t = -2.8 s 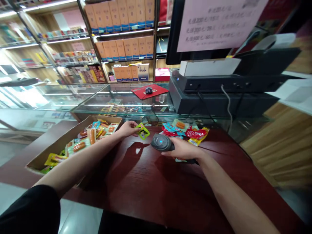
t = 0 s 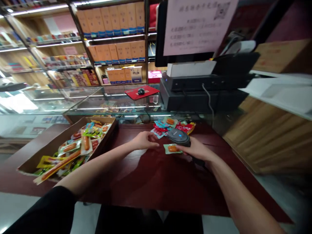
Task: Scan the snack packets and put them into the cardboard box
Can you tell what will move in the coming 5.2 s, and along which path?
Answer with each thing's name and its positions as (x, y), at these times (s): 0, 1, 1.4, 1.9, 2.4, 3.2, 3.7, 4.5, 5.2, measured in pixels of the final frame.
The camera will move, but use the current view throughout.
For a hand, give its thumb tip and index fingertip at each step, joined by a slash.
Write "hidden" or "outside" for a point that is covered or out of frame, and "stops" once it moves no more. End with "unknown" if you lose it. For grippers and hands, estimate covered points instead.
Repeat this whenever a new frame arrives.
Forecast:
gray barcode scanner: (179, 137) (161, 153) (156, 157) (153, 159) (132, 150) (197, 157) (223, 149) (147, 153) (154, 160)
green snack packet with orange picture: (173, 149) (142, 139) (139, 140) (137, 141) hidden hidden hidden hidden hidden
long yellow snack packet: (191, 129) (191, 129) (191, 129) (191, 129) (191, 129) (191, 129) (187, 132) (140, 141) (142, 142)
large red snack packet: (184, 127) (184, 127) (184, 127) (184, 127) (184, 127) (184, 127) (189, 126) (136, 139) (129, 146)
green snack packet with orange picture: (170, 122) (170, 122) (170, 122) (170, 122) (170, 122) (170, 122) (169, 121) (146, 126) (118, 134)
small red and pale blue snack packet: (158, 132) (158, 132) (158, 132) (158, 132) (158, 132) (161, 134) (163, 135) (115, 148) (114, 149)
left hand: (159, 146)/(157, 140) (144, 141)/(146, 138) (145, 140)/(144, 136) (145, 142)/(145, 137) (79, 124)/(81, 121) (173, 135)/(171, 132) (191, 139)/(196, 131) (136, 141)/(139, 138) (143, 144)/(143, 138)
right hand: (175, 146)/(178, 145) (154, 164)/(157, 156) (146, 167)/(151, 164) (142, 168)/(150, 169) (120, 159)/(130, 161) (185, 163)/(189, 158) (214, 152)/(215, 146) (142, 163)/(145, 151) (145, 170)/(151, 159)

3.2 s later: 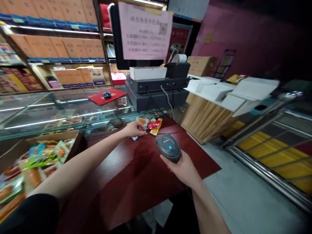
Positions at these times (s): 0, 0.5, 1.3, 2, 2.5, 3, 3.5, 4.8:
gray barcode scanner: (169, 148) (184, 135) (127, 160) (134, 164) (124, 167) (127, 163) (128, 166) (94, 165)
long yellow snack packet: (156, 129) (157, 128) (117, 149) (119, 149) (115, 152) (116, 151) (115, 153) hidden
large red snack packet: (153, 125) (158, 122) (111, 148) (105, 158) stops
green snack packet with orange picture: (142, 121) (142, 120) (122, 132) (61, 169) stops
small red and pale blue snack packet: (136, 135) (137, 136) (88, 165) (85, 168) (82, 170) stops
left hand: (147, 134)/(145, 131) (161, 133)/(164, 125) (111, 150)/(115, 146) (120, 151)/(119, 145) (115, 155)/(113, 148) (115, 154)/(119, 145) (115, 155)/(118, 148) outside/(6, 152)
right hand: (161, 156)/(163, 151) (179, 140)/(178, 134) (124, 172)/(125, 158) (128, 178)/(132, 165) (115, 183)/(121, 174) (117, 179)/(124, 173) (119, 181)/(125, 175) (81, 185)/(94, 177)

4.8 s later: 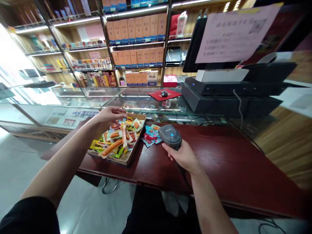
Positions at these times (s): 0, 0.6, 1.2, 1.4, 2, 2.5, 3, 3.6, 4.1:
gray barcode scanner: (170, 136) (201, 142) (191, 144) (189, 145) (194, 137) (190, 135) (182, 133) (164, 128) (189, 133)
large red snack packet: (169, 138) (169, 138) (168, 138) (168, 140) (176, 126) (177, 123) (166, 117) (112, 128) (112, 128)
blue snack packet: hidden hidden hidden hidden (163, 131) (163, 131) (163, 131) (159, 133) (157, 134)
left hand: (129, 117)/(128, 114) (169, 138)/(170, 131) (167, 136)/(168, 128) (167, 138)/(167, 129) (172, 125)/(170, 125) (174, 122)/(169, 122) (164, 115)/(159, 116) (132, 115)/(129, 115) (153, 136)/(157, 133)
right hand: (163, 144)/(167, 145) (192, 147)/(196, 150) (184, 150)/(186, 148) (183, 150)/(184, 148) (186, 143)/(188, 147) (184, 141)/(186, 144) (177, 140)/(180, 142) (161, 137)/(163, 136) (184, 141)/(186, 141)

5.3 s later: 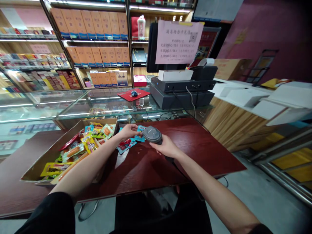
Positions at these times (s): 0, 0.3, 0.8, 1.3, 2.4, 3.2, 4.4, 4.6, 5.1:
gray barcode scanner: (153, 135) (153, 135) (140, 135) (126, 137) (161, 137) (155, 140) (139, 137) (132, 139) (158, 135)
blue snack packet: (140, 133) (140, 134) (115, 127) (88, 130) stops
green snack packet with orange picture: hidden hidden hidden hidden (136, 128) (142, 127) (89, 122) (89, 130) hidden
left hand: (143, 135)/(141, 131) (144, 135)/(140, 131) (116, 130)/(113, 127) (88, 132)/(84, 130) (137, 131)/(137, 130) (143, 126)/(140, 125) (90, 122)/(88, 121) (77, 124)/(76, 124) (136, 124)/(134, 123)
right hand: (150, 144)/(152, 143) (150, 144)/(151, 142) (137, 144)/(140, 142) (124, 148)/(126, 144) (158, 145)/(160, 144) (153, 148)/(155, 146) (137, 147)/(139, 144) (130, 149)/(131, 144) (155, 144)/(157, 142)

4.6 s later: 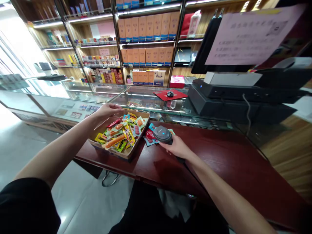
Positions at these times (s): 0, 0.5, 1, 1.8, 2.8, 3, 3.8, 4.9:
gray barcode scanner: (163, 135) (191, 139) (200, 146) (197, 140) (194, 140) (182, 136) (184, 137) (197, 147)
green snack packet with orange picture: (172, 133) (172, 133) (174, 136) (180, 127) (175, 123) (155, 117) hidden hidden
left hand: (124, 110)/(123, 111) (169, 123)/(166, 121) (175, 143)/(175, 135) (181, 129)/(178, 126) (176, 126)/(173, 122) (155, 120)/(153, 116) (162, 126)/(160, 123) (171, 142)/(169, 135)
right hand: (160, 143)/(160, 139) (186, 147)/(188, 146) (196, 153)/(196, 151) (192, 148)/(192, 145) (188, 147)/(191, 146) (177, 144)/(179, 143) (180, 145)/(182, 143) (193, 155)/(193, 152)

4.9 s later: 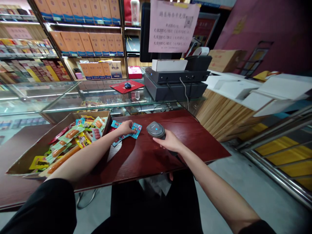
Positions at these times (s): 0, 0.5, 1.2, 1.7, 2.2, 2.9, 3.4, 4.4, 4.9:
gray barcode scanner: (156, 131) (155, 131) (141, 128) (117, 130) (146, 126) (155, 130) (152, 131) (140, 131) (122, 133)
blue snack packet: (136, 130) (141, 129) (116, 118) (67, 143) stops
blue snack packet: (123, 135) (123, 135) (123, 135) (123, 135) (123, 135) (126, 136) (135, 127) (112, 119) (72, 127)
left hand: (136, 133)/(133, 127) (142, 131)/(141, 127) (117, 121)/(114, 116) (63, 126)/(64, 122) (127, 125)/(125, 122) (125, 136)/(126, 133) (136, 128)/(133, 124) (112, 121)/(108, 117) (65, 120)/(62, 120)
right hand: (154, 139)/(154, 136) (152, 139)/(153, 137) (139, 137)/(141, 134) (114, 141)/(115, 134) (143, 135)/(146, 132) (153, 138)/(153, 135) (150, 139)/(151, 136) (138, 139)/(140, 136) (121, 143)/(121, 136)

